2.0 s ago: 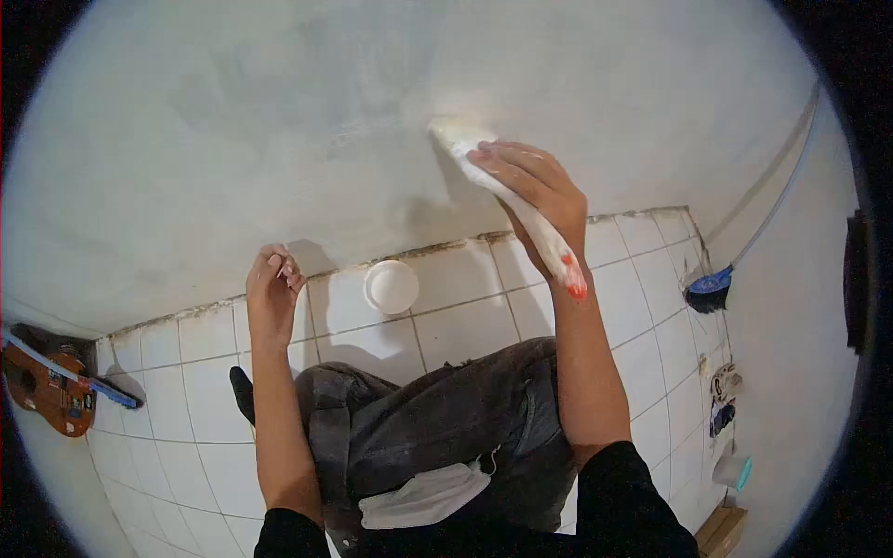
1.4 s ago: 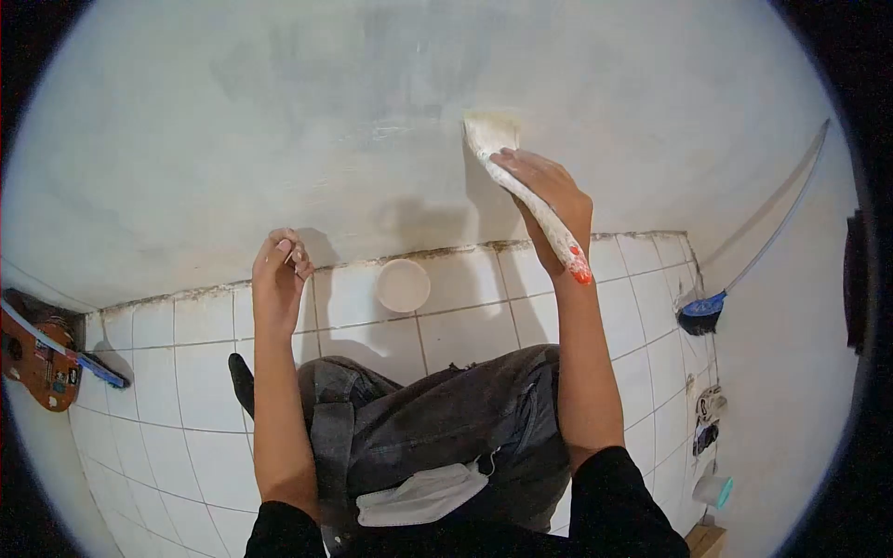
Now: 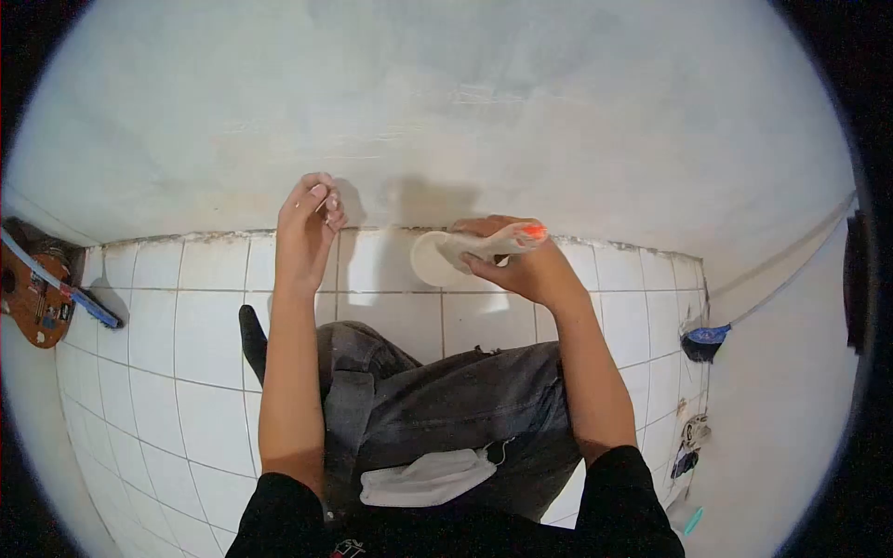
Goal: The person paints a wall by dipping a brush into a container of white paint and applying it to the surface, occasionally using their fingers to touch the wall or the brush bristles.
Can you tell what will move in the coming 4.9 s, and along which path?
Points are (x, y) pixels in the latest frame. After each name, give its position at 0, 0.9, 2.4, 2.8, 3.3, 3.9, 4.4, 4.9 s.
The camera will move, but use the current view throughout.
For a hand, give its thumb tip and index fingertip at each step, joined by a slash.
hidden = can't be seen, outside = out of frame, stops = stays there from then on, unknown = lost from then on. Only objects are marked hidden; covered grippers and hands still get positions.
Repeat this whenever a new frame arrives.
wide paintbrush with red-tipped handle: (486, 244) (473, 230) (472, 234) (471, 236) (498, 219) (558, 200) (650, 183) (599, 202)
right hand: (467, 255)/(460, 225) (452, 244)/(460, 222) (450, 247)/(459, 221) (448, 249)/(457, 221) (480, 222)/(487, 196) (576, 180)/(555, 161) (670, 182)/(658, 161) (584, 199)/(592, 170)

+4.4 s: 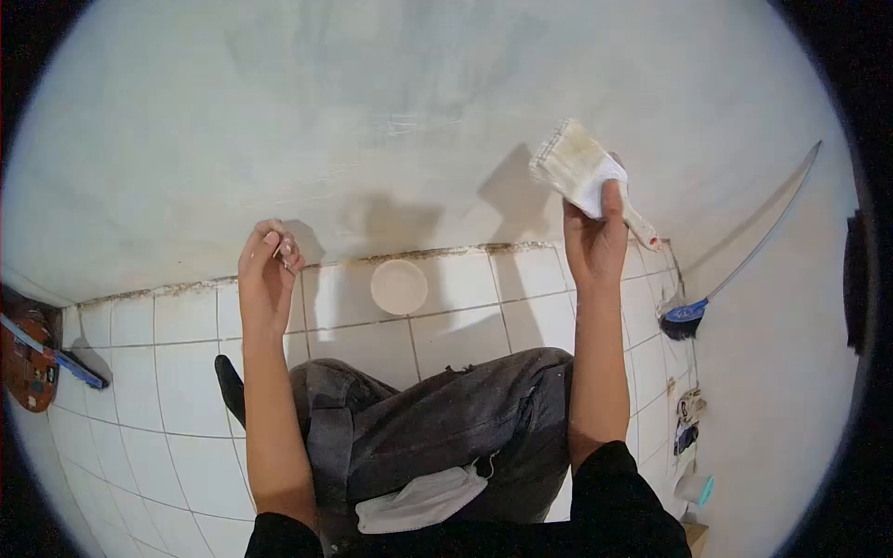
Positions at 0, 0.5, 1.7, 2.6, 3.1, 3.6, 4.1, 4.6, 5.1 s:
wide paintbrush with red-tipped handle: (597, 181) (541, 213) (546, 199) (561, 205) (526, 204) (537, 185) (549, 208) (531, 220) (523, 194)
right hand: (616, 177)/(603, 157) (525, 212)/(529, 182) (529, 188)/(531, 159) (542, 192)/(544, 162) (526, 196)/(509, 167) (531, 172)/(524, 143) (544, 192)/(537, 162) (523, 210)/(506, 187) (510, 179)/(500, 141)

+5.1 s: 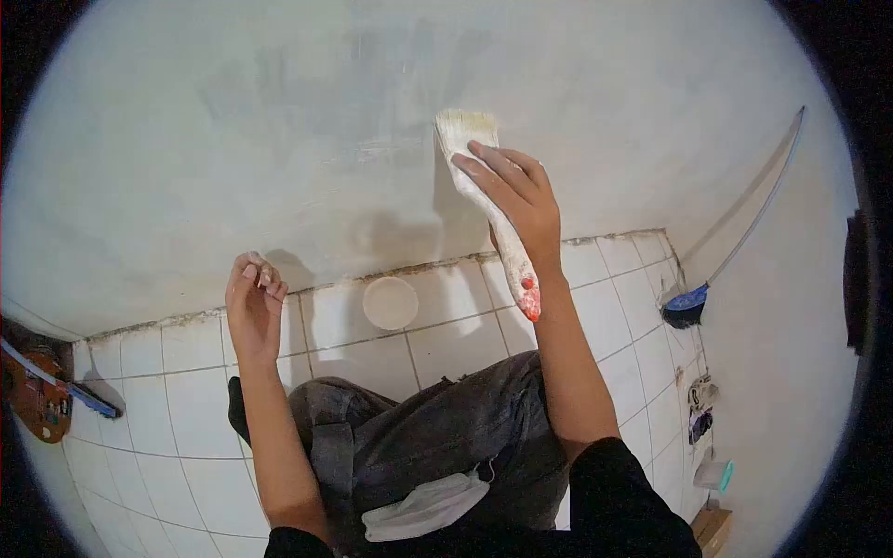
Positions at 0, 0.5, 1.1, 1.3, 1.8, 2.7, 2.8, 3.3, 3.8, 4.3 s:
wide paintbrush with red-tipped handle: (488, 204) (506, 202) (479, 237) (489, 232) (514, 201) (487, 206) (480, 209) (481, 240) (532, 198) (512, 224)
left hand: (251, 265)/(259, 264) (253, 268)/(261, 264) (249, 266)/(259, 265) (248, 267)/(257, 265) (252, 267)/(259, 266) (257, 268)/(267, 266) (260, 268)/(268, 264) (272, 270)/(279, 265) (274, 268)/(280, 266) (292, 266)/(299, 267)
right hand: (475, 191)/(459, 156) (502, 183)/(497, 151) (484, 242)/(458, 212) (479, 220)/(461, 193) (507, 193)/(497, 164) (481, 194)/(472, 165) (470, 201)/(460, 169) (475, 243)/(456, 218) (525, 182)/(522, 157) (488, 231)/(475, 202)

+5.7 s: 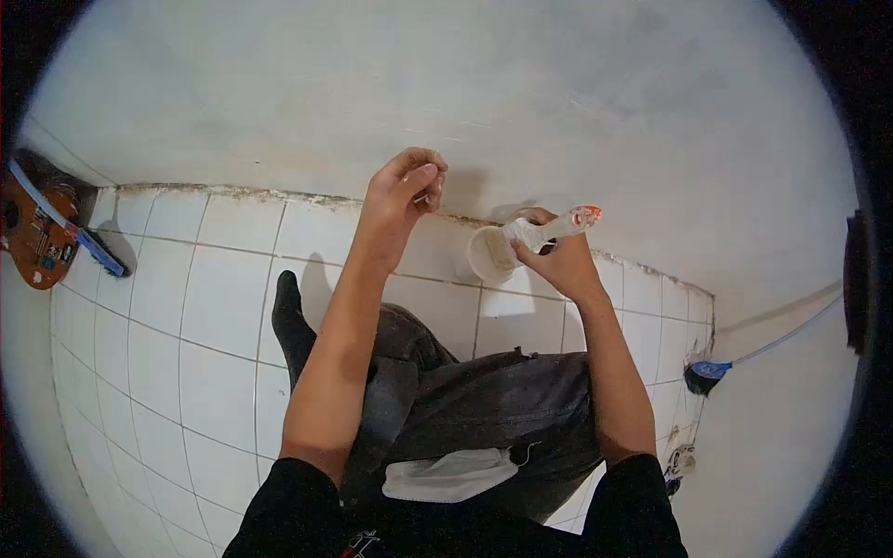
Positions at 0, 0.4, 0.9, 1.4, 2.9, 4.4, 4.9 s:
wide paintbrush with red-tipped handle: (539, 233) (537, 235) (534, 236) (533, 236) (618, 215) (596, 246) (511, 205)
left hand: (433, 166)/(440, 167) (434, 167)/(442, 169) (435, 166)/(443, 167) (434, 166)/(443, 168) (418, 160)/(429, 158) (425, 161)/(431, 160) (360, 140)/(371, 140)
right hand: (516, 247)/(520, 221) (514, 249)/(520, 222) (513, 249)/(519, 221) (511, 251)/(516, 220) (632, 201)/(614, 186) (581, 229)/(587, 195) (492, 190)/(475, 150)

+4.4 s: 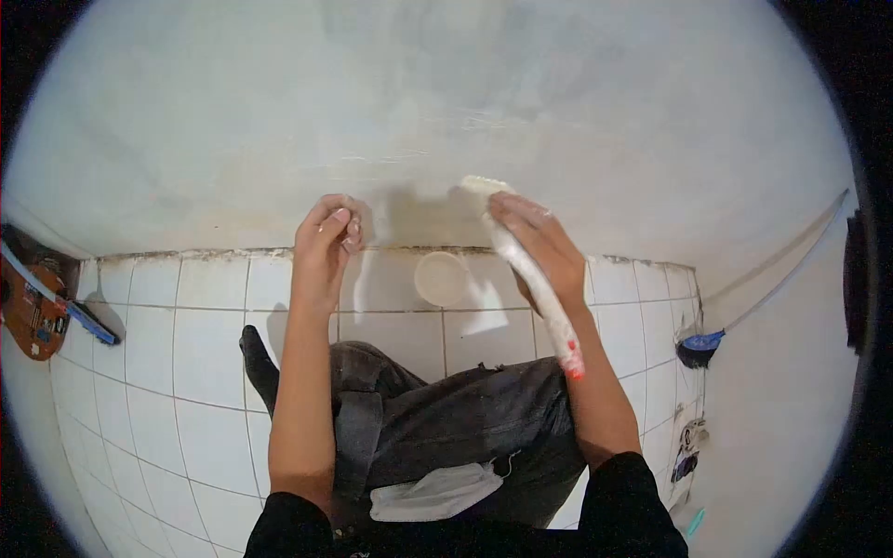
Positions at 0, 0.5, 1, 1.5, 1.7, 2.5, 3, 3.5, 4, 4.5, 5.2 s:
wide paintbrush with red-tipped handle: (516, 254) (416, 235) (390, 211) (389, 222) (390, 203) (400, 231) (388, 223) (381, 220) (369, 235) (363, 253) (376, 226)
left hand: (343, 209)/(351, 205) (286, 200)/(296, 197) (268, 201)/(278, 199) (269, 201)/(279, 198) (272, 198)/(282, 197) stops
right hand: (501, 241)/(495, 207) (400, 225)/(375, 192) (378, 188)/(352, 155) (372, 198)/(349, 165) (369, 174)/(351, 137) (390, 207)/(372, 176) (376, 202)/(353, 173) (368, 203)/(344, 173) (354, 218)/(330, 189) (353, 233)/(326, 209) (360, 206)/(332, 180)

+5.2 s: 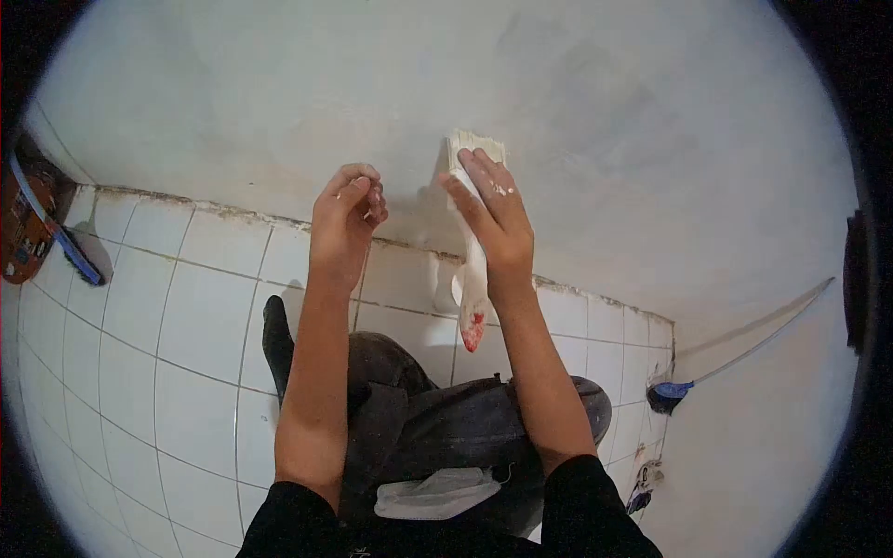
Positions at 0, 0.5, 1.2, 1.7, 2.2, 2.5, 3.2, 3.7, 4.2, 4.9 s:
wide paintbrush with red-tipped handle: (473, 232) (473, 237) (461, 246) (554, 259) (552, 254) (532, 267) (513, 268) (511, 272) (534, 266) (573, 257)
left hand: (364, 179)/(374, 176) (365, 180)/(374, 177) (372, 180)/(380, 176) (374, 197)/(379, 195) (414, 194)/(415, 193) (413, 192)/(415, 191) (396, 187)/(401, 184) (396, 186)/(400, 184) (392, 184)/(398, 182) (352, 178)/(355, 177)
right hand: (457, 208)/(444, 175) (459, 215)/(444, 183) (451, 224)/(437, 194) (521, 267)/(514, 232) (548, 243)/(539, 245) (520, 266)/(519, 252) (499, 271)/(500, 254) (499, 272)/(500, 259) (517, 271)/(518, 253) (592, 244)/(572, 226)

